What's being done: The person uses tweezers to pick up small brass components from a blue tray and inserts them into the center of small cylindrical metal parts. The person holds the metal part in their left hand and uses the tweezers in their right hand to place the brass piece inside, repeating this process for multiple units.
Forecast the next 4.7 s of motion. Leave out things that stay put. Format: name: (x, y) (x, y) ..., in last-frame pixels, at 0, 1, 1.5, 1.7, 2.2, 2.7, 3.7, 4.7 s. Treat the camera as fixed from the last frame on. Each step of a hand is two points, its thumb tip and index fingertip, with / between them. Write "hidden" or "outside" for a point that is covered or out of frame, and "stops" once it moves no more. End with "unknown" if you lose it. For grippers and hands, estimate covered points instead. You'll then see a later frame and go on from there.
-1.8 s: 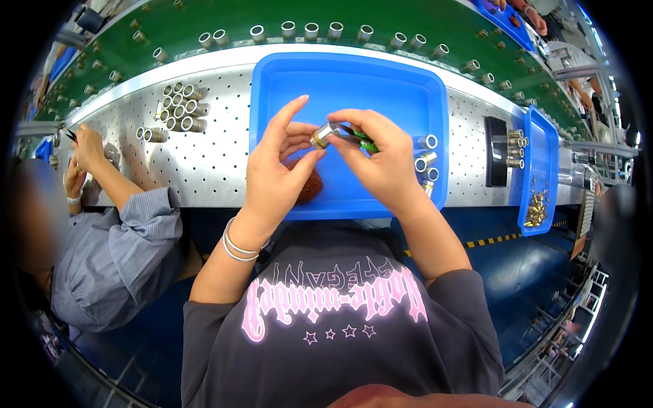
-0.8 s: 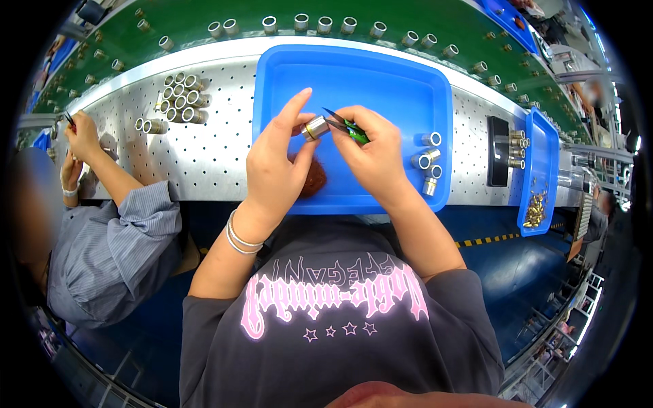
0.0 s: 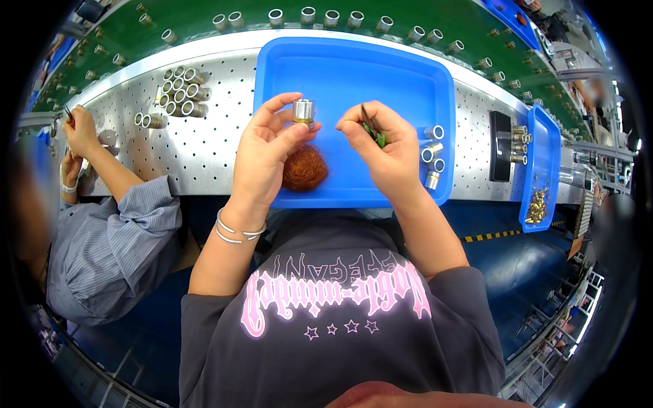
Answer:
green-handled black snips: (371, 129) (347, 133) (362, 133) (371, 130) (373, 111) (372, 119) (360, 125) (353, 130)
silver cylindrical fitting with brass end: (303, 111) (309, 120) (297, 108) (304, 112) (318, 121) (318, 119) (310, 115) (315, 118)
left hand: (308, 127)/(301, 97) (316, 137)/(305, 104) (288, 115)/(294, 91) (298, 121)/(302, 92) (314, 135)/(316, 101) (314, 131)/(316, 101) (307, 127)/(305, 97) (314, 131)/(308, 100)
right hand: (342, 129)/(344, 124) (330, 139)/(335, 127) (338, 138)/(348, 129) (344, 135)/(350, 124) (351, 117)/(355, 113) (344, 123)/(344, 120) (341, 132)/(345, 111) (343, 136)/(346, 123)

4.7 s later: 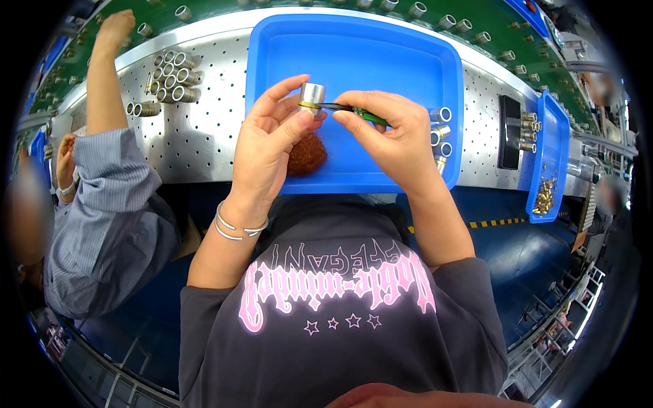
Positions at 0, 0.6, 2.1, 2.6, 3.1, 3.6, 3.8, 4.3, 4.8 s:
silver cylindrical fitting with brass end: (311, 97) (312, 98) (311, 99) (313, 102) (296, 91) (302, 93) (304, 92) (304, 94) hidden
left hand: (310, 112)/(304, 78) (306, 109)/(307, 78) (314, 113)/(315, 79) (313, 117)/(318, 81) (302, 108)/(294, 72) (310, 111)/(299, 73) stops
right hand: (342, 117)/(345, 102) (328, 120)/(333, 104) (346, 115)/(342, 97) (352, 115)/(346, 95) (327, 118)/(334, 99) stops

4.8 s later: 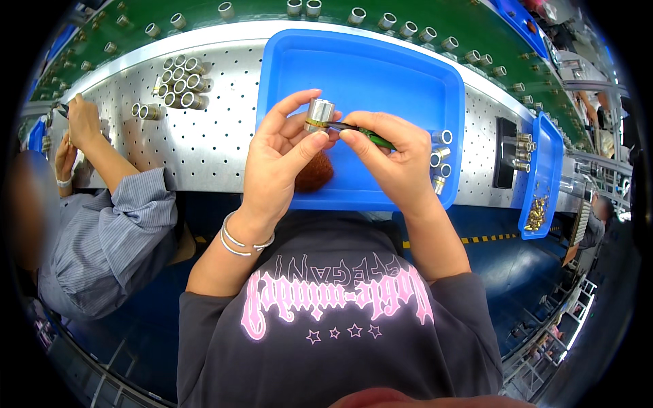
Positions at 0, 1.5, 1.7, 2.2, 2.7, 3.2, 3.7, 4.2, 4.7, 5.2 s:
green-handled black snips: (361, 132) (345, 139) (345, 140) (347, 141) (349, 142) (347, 144) (340, 151) (361, 128) (387, 18) (196, 109)
silver cylindrical fitting with brass end: hidden (317, 116) (317, 116) (321, 116) (323, 118) (321, 119) (323, 126) (324, 144) (379, 22) (385, 23)
right hand: (344, 136)/(349, 123) (355, 147)/(355, 136) (360, 148)/(357, 133) (361, 147)/(359, 136) (361, 147)/(360, 137) (357, 149)/(358, 138) (359, 159)/(355, 148) (333, 146)/(336, 134) (373, 22)/(381, 19) (211, 108)/(199, 98)

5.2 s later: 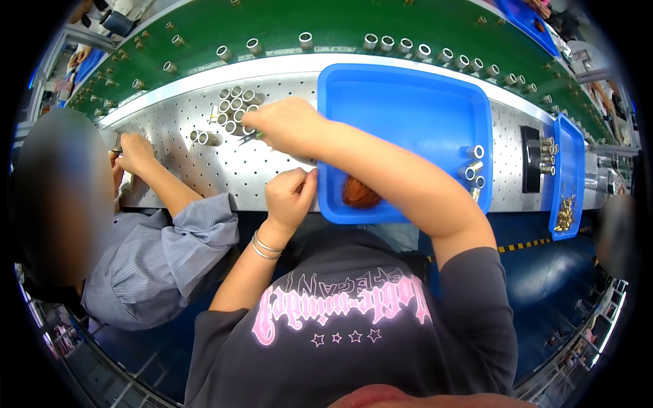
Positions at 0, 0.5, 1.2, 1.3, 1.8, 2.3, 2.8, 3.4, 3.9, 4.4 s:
green-handled black snips: (253, 136) (360, 91) (445, 147) (446, 145) (428, 159) (440, 146) (421, 149) (484, 135) (479, 145) (475, 149)
silver cylindrical fitting with brass end: (249, 129) (333, 111) (419, 150) (418, 148) (404, 146) (394, 137) (410, 152) (403, 148) (405, 152) (406, 155)
left hand: (313, 172)/(301, 190) (293, 163)/(297, 166) (404, 158)/(405, 127) (404, 158)/(403, 124) (392, 156)/(387, 123) (382, 147)/(379, 121) (395, 164)/(395, 119) (387, 154)/(387, 127) (390, 160)/(392, 133) (392, 162)/(390, 133)
right hand: (268, 135)/(255, 126) (340, 108)/(335, 107) (424, 152)/(417, 142) (423, 152)/(418, 140) (409, 159)/(410, 151) (413, 150)/(408, 150) (406, 160)/(415, 146) (464, 128)/(451, 133) (444, 143)/(432, 150) (440, 150)/(426, 154)

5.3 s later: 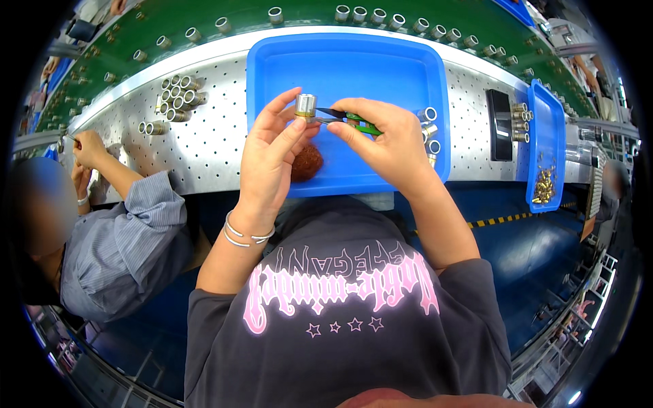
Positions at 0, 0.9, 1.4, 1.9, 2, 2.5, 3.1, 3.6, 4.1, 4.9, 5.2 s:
green-handled black snips: (350, 119) (351, 123) (341, 119) (349, 111) (354, 109) (351, 118) (376, 100) (352, 122) (353, 124) (352, 11) (322, 46)
silver cylindrical fitting with brass end: (306, 107) (311, 109) (307, 107) (305, 108) (301, 107) (309, 113) (309, 110) (307, 108) (310, 110) (336, 11) (346, 8)
silver cylindrical fitting with brass end: (194, 97) (194, 97) (194, 97) (194, 97) (194, 97) (194, 97) (194, 97) (194, 97) (194, 97) (188, 97) (222, 93)
left hand: (301, 119)/(299, 90) (312, 123)/(302, 95) (305, 119)/(302, 93) (303, 118)/(301, 93) (300, 117)/(298, 92) (315, 128)/(315, 97) (312, 121)/(315, 92) (316, 126)/(305, 90) (320, 129)/(309, 92) (196, 103)/(186, 96) (230, 101)/(224, 96)
right hand: (335, 125)/(340, 108) (338, 125)/(340, 116) (321, 129)/(327, 115) (331, 118)/(338, 109) (335, 116)/(342, 110) (336, 125)/(342, 109) (354, 108)/(364, 86) (336, 127)/(340, 115) (338, 128)/(341, 115) (343, 14)/(347, 12) (307, 52)/(297, 39)

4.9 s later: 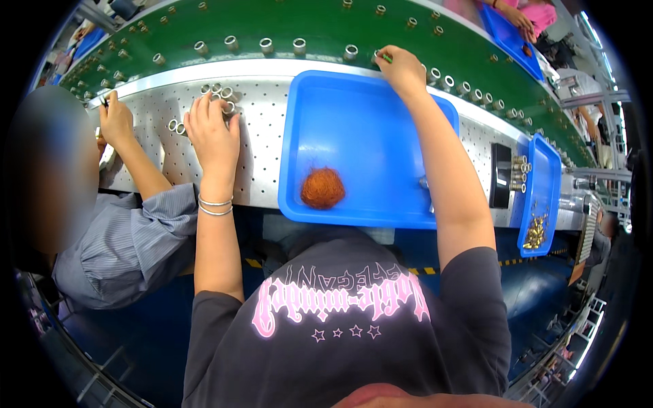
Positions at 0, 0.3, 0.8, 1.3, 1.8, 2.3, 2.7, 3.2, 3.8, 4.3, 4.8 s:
green-handled black snips: (387, 57) (361, 89) (392, 137) (387, 164) (389, 159) (396, 149) (401, 151) (413, 150) (395, 153) (401, 159) (402, 151)
silver cylindrical fitting with brass end: (377, 58) (400, 67) stops
silver cylindrical fitting with brass end: (230, 108) (266, 113) (357, 143) (358, 150) (354, 151) (355, 154) (356, 149) (351, 144) (377, 169) (362, 152) (359, 152)
left hand: (233, 115)/(225, 106) (269, 122)/(265, 116) (329, 149)/(322, 121) (348, 161)/(340, 119) (350, 162)/(346, 127) (345, 160)/(348, 132) (341, 154)/(344, 130) (337, 149)/(340, 126) (356, 174)/(363, 133) (348, 157)/(350, 132) (347, 157)/(348, 132)
right hand: (379, 60)/(382, 57) (348, 92)/(341, 78) (366, 142)/(362, 138) (366, 161)/(369, 145) (364, 160)/(366, 156) (370, 156)/(369, 154) (373, 156)/(371, 155) (382, 155)/(383, 154) (377, 163)/(373, 151) (381, 159)/(385, 156) (379, 154)/(376, 154)

